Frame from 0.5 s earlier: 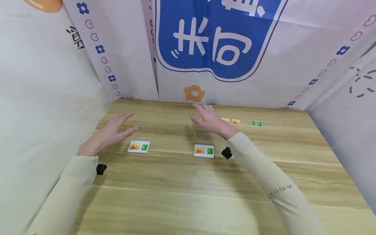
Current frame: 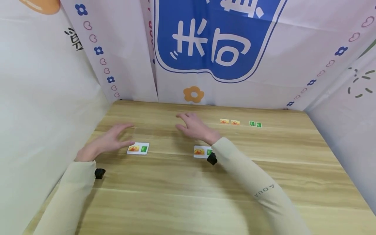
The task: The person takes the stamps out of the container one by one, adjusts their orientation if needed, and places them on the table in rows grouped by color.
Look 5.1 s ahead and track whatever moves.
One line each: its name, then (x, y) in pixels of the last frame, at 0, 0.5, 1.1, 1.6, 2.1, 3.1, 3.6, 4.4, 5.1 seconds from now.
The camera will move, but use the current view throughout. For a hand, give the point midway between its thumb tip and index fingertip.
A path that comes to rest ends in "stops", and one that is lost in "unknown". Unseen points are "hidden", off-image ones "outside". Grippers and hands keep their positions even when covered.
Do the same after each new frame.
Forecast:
orange stamp: (134, 149) (134, 149) (134, 149) (134, 149) (134, 149) (134, 149) (134, 149) (136, 146) (139, 141)
right hand: (171, 121) (158, 132) (145, 144) (136, 145) (135, 146) (134, 147) (136, 146) (137, 145) (141, 140)

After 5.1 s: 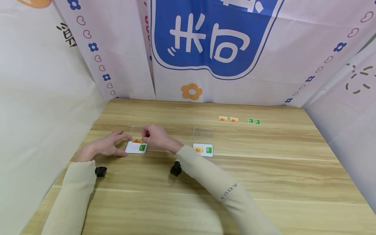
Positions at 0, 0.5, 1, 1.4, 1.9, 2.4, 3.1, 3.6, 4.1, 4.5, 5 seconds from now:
orange stamp: (137, 140) (141, 137) (144, 137) (149, 135) (152, 133) (161, 129) (168, 126) (174, 123) (179, 120) (183, 118) (186, 118)
right hand: (139, 139) (143, 136) (146, 136) (150, 135) (153, 133) (161, 129) (168, 126) (174, 123) (178, 120) (182, 117) (185, 116)

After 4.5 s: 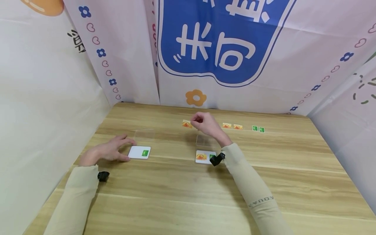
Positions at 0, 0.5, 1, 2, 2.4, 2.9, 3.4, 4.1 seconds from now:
orange stamp: (187, 124) (190, 123) (195, 123) (204, 121) (207, 122) (209, 122) (213, 123) (215, 124)
right hand: (186, 122) (189, 122) (193, 121) (201, 120) (204, 119) (207, 120) (211, 120) (212, 121)

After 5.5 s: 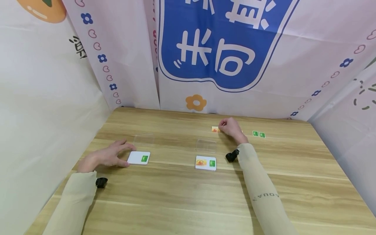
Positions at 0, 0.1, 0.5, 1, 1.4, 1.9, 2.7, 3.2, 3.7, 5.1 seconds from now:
right hand: (214, 127) (214, 127) (214, 128) (216, 126) (219, 123) (217, 123) (213, 120) (208, 121) (203, 122) (181, 129)

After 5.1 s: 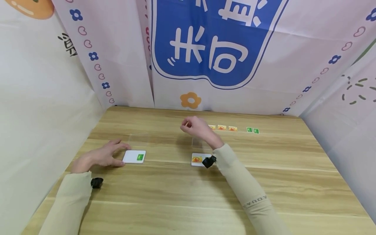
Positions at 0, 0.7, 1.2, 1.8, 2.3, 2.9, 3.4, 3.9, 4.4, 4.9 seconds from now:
right hand: (176, 128) (165, 132) (157, 137) (150, 142) (143, 145) (139, 151) (138, 153) (137, 155) stops

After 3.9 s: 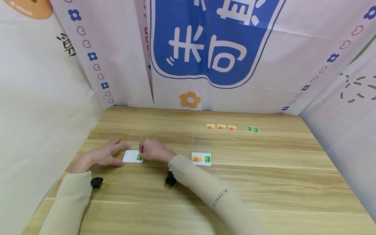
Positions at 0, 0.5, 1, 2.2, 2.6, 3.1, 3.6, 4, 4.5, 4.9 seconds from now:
green stamp: (139, 157) (139, 157) (139, 157) (140, 157) (141, 156) (140, 156) (139, 155) (141, 153) (144, 152) (149, 152)
right hand: (136, 155) (137, 155) (136, 156) (139, 155) (139, 154) (136, 154) (136, 152) (137, 150) (139, 149) (144, 149)

